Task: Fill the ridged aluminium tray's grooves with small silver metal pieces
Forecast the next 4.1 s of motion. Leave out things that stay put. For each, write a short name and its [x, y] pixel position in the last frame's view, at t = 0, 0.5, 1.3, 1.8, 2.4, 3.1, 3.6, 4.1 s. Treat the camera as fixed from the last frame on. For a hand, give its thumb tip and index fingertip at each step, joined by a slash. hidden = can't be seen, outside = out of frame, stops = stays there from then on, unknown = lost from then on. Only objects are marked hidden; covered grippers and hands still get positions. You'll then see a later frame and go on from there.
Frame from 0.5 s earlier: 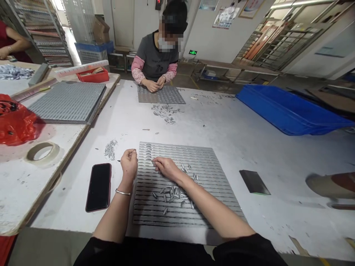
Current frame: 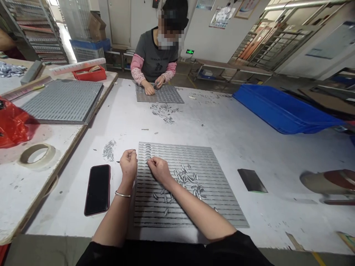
right hand: [150, 161]/[150, 165] [177, 157]/[177, 158] [149, 166]/[149, 168] [150, 166]/[147, 167] [152, 164]/[149, 165] [153, 172]/[153, 172] [155, 172]/[153, 174] [152, 167]/[151, 169]

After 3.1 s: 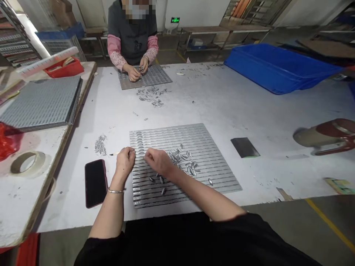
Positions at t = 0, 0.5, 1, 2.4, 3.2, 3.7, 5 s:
right hand: [145, 159]/[146, 159] [147, 159]/[146, 161] [145, 155]/[144, 157] [145, 156]/[146, 152] [148, 165]/[146, 167] [147, 161]/[145, 164] [146, 165]/[144, 168]

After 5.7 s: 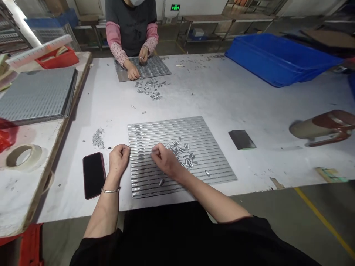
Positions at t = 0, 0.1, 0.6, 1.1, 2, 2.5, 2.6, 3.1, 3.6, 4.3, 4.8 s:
small silver metal piece: [161, 183] [161, 183] [153, 169] [151, 172] [139, 165] [140, 162] [141, 161] hidden hidden hidden hidden
left hand: [129, 148]/[129, 150] [129, 148]/[129, 150] [129, 148]/[130, 151] [124, 149]/[124, 150] [137, 168]/[134, 165] [128, 169]/[127, 169] [128, 170]/[128, 169] [129, 168]/[130, 168] [136, 166]/[137, 163] [132, 169]/[134, 166] [133, 168]/[133, 166]
right hand: [153, 158]/[151, 156] [158, 170]/[157, 170] [158, 172]/[155, 172] [155, 175]/[153, 178] [141, 166]/[141, 164] [142, 164]/[141, 166] [142, 163]/[141, 164] [142, 163]/[142, 166] [164, 166]/[162, 167] [142, 166]/[143, 169] [164, 160]/[161, 162]

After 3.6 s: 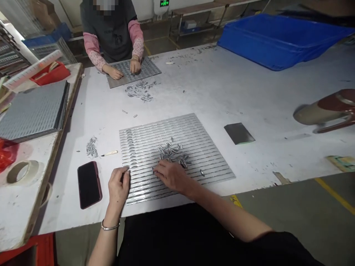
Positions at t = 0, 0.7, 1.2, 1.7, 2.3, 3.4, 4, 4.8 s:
left hand: [128, 173]/[129, 170] [125, 176]/[127, 173] [125, 175]/[126, 173] [125, 176]/[127, 173] [136, 187]/[135, 180] [120, 181]/[121, 178] stops
right hand: [157, 171]/[155, 171] [135, 172]/[137, 175] [157, 164]/[154, 166] [143, 173]/[144, 176] [138, 184]/[138, 183] [153, 165]/[152, 166] [144, 176]/[142, 177] [162, 156]/[161, 160]

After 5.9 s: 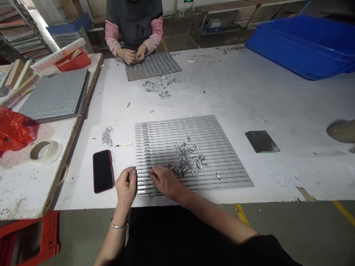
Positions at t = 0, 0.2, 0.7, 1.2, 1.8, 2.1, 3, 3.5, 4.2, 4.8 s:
left hand: [134, 171]/[135, 169] [134, 171]/[135, 169] [134, 171]/[134, 169] [135, 172]/[136, 170] [136, 178]/[137, 176] [136, 181]/[138, 179] stops
right hand: [152, 175]/[151, 178] [153, 174]/[153, 176] [172, 165]/[170, 169] [154, 178]/[152, 180] [164, 176]/[158, 173] [173, 165]/[172, 169] [157, 184]/[157, 187] [152, 183]/[151, 186] [174, 168]/[172, 171] [157, 191]/[148, 193]

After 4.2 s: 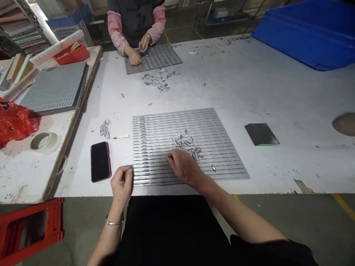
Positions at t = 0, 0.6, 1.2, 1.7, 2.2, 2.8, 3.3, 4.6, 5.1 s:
small silver metal piece: hidden hidden hidden hidden hidden [162, 129] [146, 117] hidden hidden
left hand: [131, 170]/[132, 169] [131, 171]/[132, 170] [131, 171]/[132, 169] [131, 169]/[131, 168] [130, 170]/[132, 169] [127, 155]/[129, 154] [123, 129]/[126, 127] [127, 128]/[129, 127] [127, 129]/[130, 128]
right hand: [169, 159]/[167, 162] [152, 181]/[143, 183] [152, 180]/[146, 182] [156, 170]/[152, 170] [162, 162]/[161, 164] [162, 132]/[160, 133] [148, 117]/[147, 120] [167, 135]/[168, 136] [153, 120]/[151, 122]

